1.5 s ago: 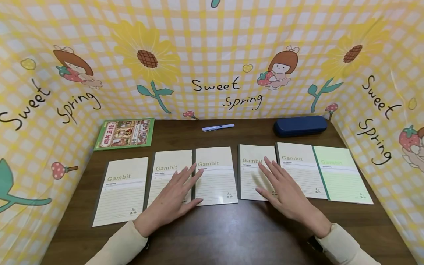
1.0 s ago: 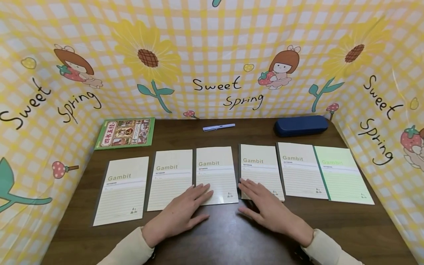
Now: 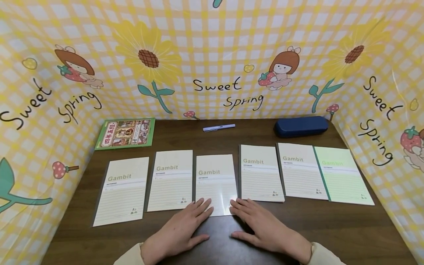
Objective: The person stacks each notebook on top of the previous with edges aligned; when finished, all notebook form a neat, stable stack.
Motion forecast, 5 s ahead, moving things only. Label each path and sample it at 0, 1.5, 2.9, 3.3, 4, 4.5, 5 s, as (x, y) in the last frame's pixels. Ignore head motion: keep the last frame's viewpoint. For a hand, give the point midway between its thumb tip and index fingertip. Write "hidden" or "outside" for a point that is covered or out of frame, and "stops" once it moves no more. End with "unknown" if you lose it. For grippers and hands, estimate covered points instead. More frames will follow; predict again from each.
cream Gambit notebook: (216, 184) (216, 185) (217, 187) (216, 187) (220, 184) (231, 181) (245, 179)
left hand: (206, 219) (185, 203) (188, 206) (188, 206) (191, 204) (202, 200) (215, 196)
right hand: (223, 218) (237, 202) (234, 204) (232, 205) (235, 204) (245, 201) (257, 198)

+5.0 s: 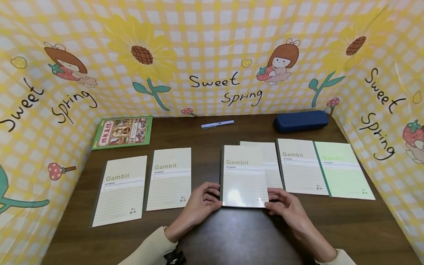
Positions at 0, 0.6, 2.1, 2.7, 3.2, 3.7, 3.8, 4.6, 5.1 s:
cream Gambit notebook: (244, 176) (259, 171) stops
left hand: (214, 194) (229, 188) (233, 187) (233, 186) (227, 188) (210, 192) (205, 193) (174, 193) (165, 196)
right hand: (257, 195) (273, 189) (271, 191) (269, 187) (252, 187) (232, 189) (228, 190) (196, 208) (184, 211)

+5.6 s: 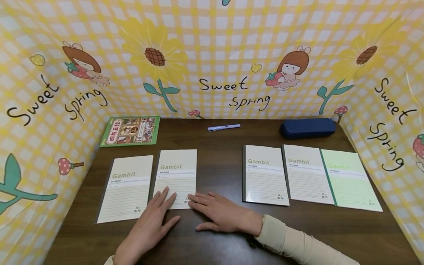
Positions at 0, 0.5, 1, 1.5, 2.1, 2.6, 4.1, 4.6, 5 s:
cream Gambit notebook: (176, 179) (176, 179) (184, 177) (188, 176) (188, 177) (189, 177) (192, 186) (195, 184) (200, 179)
left hand: (172, 204) (174, 206) (184, 209) (190, 210) (183, 196) (169, 189) (166, 199) (168, 197) (172, 191)
right hand: (186, 213) (187, 213) (197, 209) (203, 206) (203, 196) (208, 192) (209, 196) (211, 194) (215, 191)

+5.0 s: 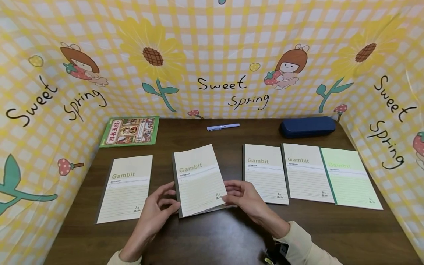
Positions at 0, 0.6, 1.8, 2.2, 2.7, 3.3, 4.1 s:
cream Gambit notebook: (199, 179) (211, 169) (251, 167) (259, 171) (263, 172) stops
left hand: (171, 191) (182, 179) (222, 175) (229, 179) (234, 179) stops
right hand: (215, 191) (226, 182) (263, 182) (270, 186) (274, 189) stops

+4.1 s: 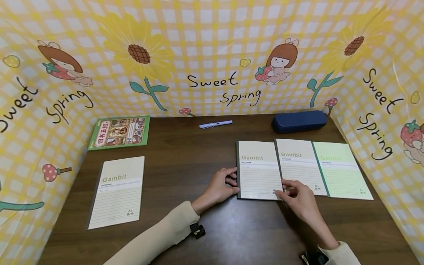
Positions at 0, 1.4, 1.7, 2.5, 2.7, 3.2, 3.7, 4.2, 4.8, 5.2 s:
cream Gambit notebook: (117, 191) (117, 191) (117, 191) (117, 191) (117, 191) (117, 191) (117, 191) (119, 192) (123, 190) (134, 185)
left hand: (230, 178) (227, 183) (219, 184) (177, 187) (170, 189) (148, 189) (127, 195) (115, 202) (121, 205) (134, 206)
right hand: (270, 185) (251, 180) (235, 181) (197, 195) (189, 199) (170, 206) (149, 213) (133, 226) (137, 225) (149, 219)

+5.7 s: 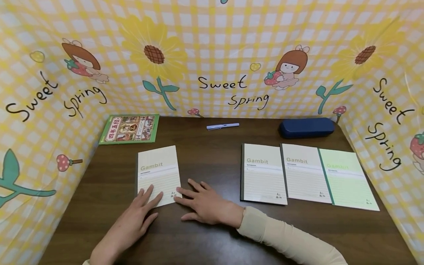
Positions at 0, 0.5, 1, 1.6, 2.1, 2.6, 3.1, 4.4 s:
cream Gambit notebook: (158, 177) (173, 172) (182, 171) (184, 171) (184, 170) (184, 170) (184, 171) (187, 176)
left hand: (155, 202) (169, 200) (180, 199) (182, 199) (180, 190) (169, 179) (163, 177) (159, 186)

